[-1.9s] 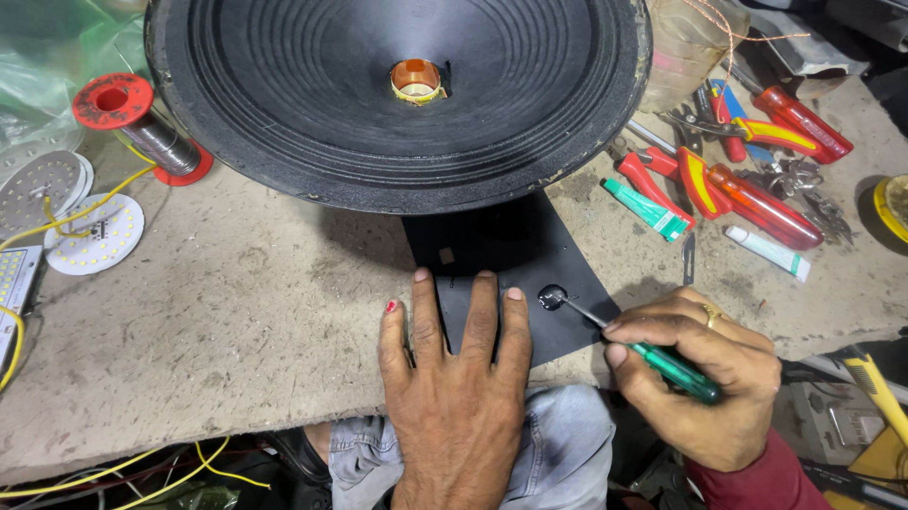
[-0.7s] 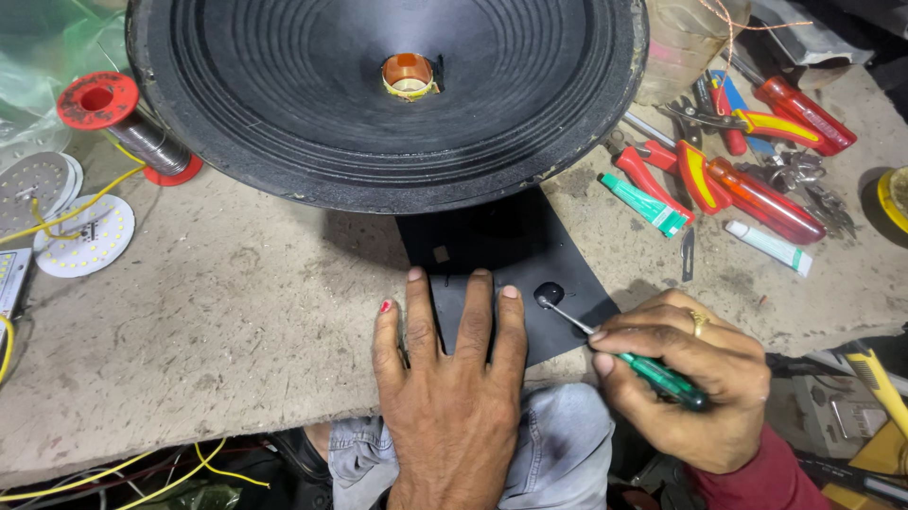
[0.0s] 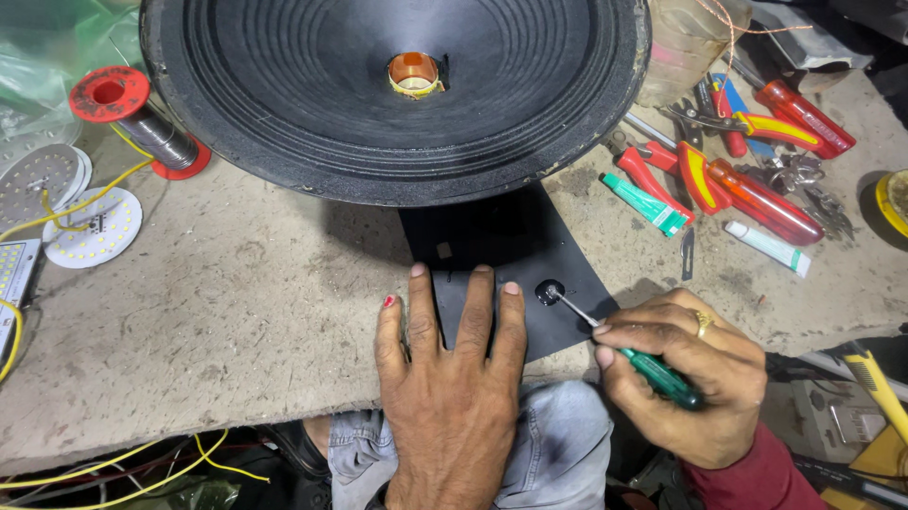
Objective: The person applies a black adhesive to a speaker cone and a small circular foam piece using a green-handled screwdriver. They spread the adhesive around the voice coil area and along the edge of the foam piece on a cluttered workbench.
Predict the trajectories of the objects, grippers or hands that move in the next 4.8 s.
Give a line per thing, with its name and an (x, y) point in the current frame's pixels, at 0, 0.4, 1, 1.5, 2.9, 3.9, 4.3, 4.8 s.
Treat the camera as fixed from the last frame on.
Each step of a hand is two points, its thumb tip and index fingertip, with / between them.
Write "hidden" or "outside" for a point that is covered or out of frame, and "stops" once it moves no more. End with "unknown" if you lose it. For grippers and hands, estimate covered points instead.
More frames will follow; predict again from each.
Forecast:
large black speaker: (407, 60) (407, 60) (407, 60) (407, 60) (407, 60) (434, 59) (430, 69) (428, 73)
green-handled screwdriver: (629, 353) (638, 351) (691, 343) (697, 339) (709, 336) (702, 315) (758, 308) (581, 70)
flat black sheet: (504, 272) (504, 272) (573, 252) (577, 255) (575, 279) stops
left hand: (505, 346)/(507, 290) (502, 348)/(506, 291) (558, 347)/(572, 271) (564, 344)/(579, 275) (472, 271)/(356, 165) outside outside outside
right hand: (603, 351)/(606, 328) (603, 351)/(605, 329) (663, 342)/(665, 320) (667, 338)/(675, 315) (678, 335)/(701, 316) (672, 308)/(700, 299) (721, 292)/(747, 294) (560, 80)/(563, 61)

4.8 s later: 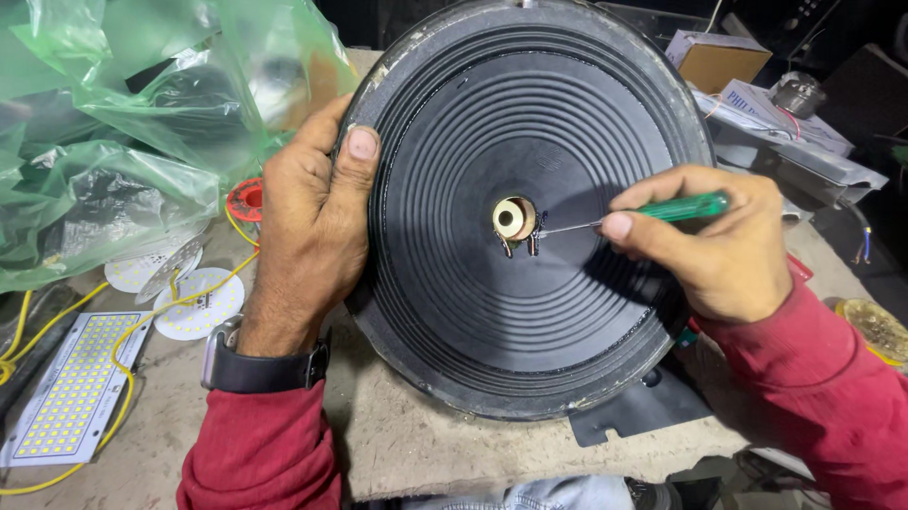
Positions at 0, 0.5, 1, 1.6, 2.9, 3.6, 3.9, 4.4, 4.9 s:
large black speaker: (521, 215) (528, 217) (522, 216) (510, 214) (500, 218) stops
green-handled screwdriver: (638, 217) (598, 231) (579, 217) (558, 217) (534, 230) (539, 274) (536, 268) (531, 263) (533, 284)
left hand: (372, 127)/(390, 91) (381, 128)/(397, 93) (368, 123)/(393, 90) (360, 124)/(391, 94) (354, 119)/(385, 90) (345, 121)/(383, 96) (347, 131)/(385, 100) (343, 140)/(386, 107) (355, 134)/(391, 105)
right hand: (623, 223)/(623, 210) (575, 242)/(578, 230) (558, 228)/(560, 209) (530, 219)/(542, 207) (512, 235)/(523, 225) (523, 276)/(517, 257) (516, 269)/(517, 250) (507, 264)/(519, 250) (522, 292)/(508, 268)

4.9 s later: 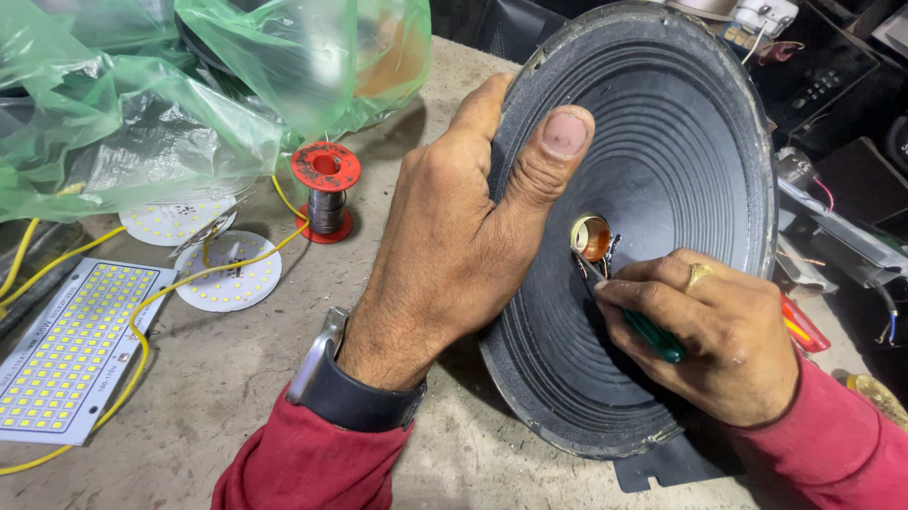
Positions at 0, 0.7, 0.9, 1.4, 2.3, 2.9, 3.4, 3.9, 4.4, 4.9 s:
large black speaker: (604, 234) (625, 231) (629, 233) (633, 235) (634, 235) (627, 233) (630, 234) (630, 233) (635, 232) (642, 235)
green-handled screwdriver: (629, 310) (644, 322) (648, 321) (646, 322) (653, 319) (655, 319) (650, 316) (651, 317) (657, 320) (654, 324)
left hand: (595, 104)/(556, 85) (587, 116)/(565, 79) (593, 120)/(563, 74) (593, 125)/(566, 72) stops
right hand: (609, 316)/(606, 288) (633, 333)/(621, 305) (636, 331)/(623, 305) (632, 334)/(618, 312) (635, 326)/(623, 306) (638, 326)/(628, 306) (636, 327)/(625, 304) (639, 329)/(628, 306) stops

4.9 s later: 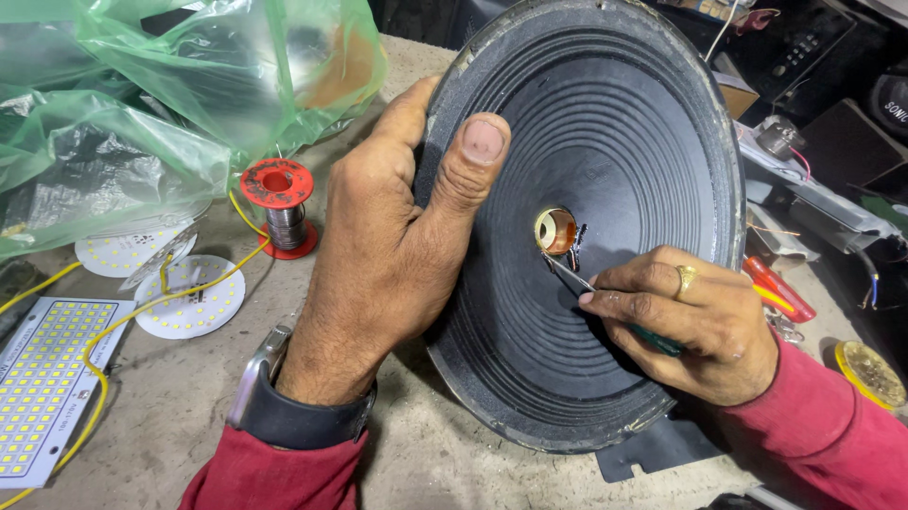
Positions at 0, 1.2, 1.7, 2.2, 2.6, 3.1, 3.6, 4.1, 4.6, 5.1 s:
large black speaker: (569, 228) hidden hidden (571, 200) (578, 202) (603, 188) (587, 183) (544, 157) stops
green-handled screwdriver: (613, 309) (791, 464) (774, 454) (798, 445) (791, 457) (898, 428) (704, 180) (627, 153) (621, 156) (616, 157)
right hand: (602, 315)/(587, 298) (765, 464)/(792, 449) (749, 461)/(765, 436) (777, 458)/(795, 429) (759, 451)/(792, 437) (885, 435)/(882, 421) (690, 197)/(695, 178) (614, 177)/(609, 161) (606, 179)/(602, 165) (597, 183)/(592, 170)

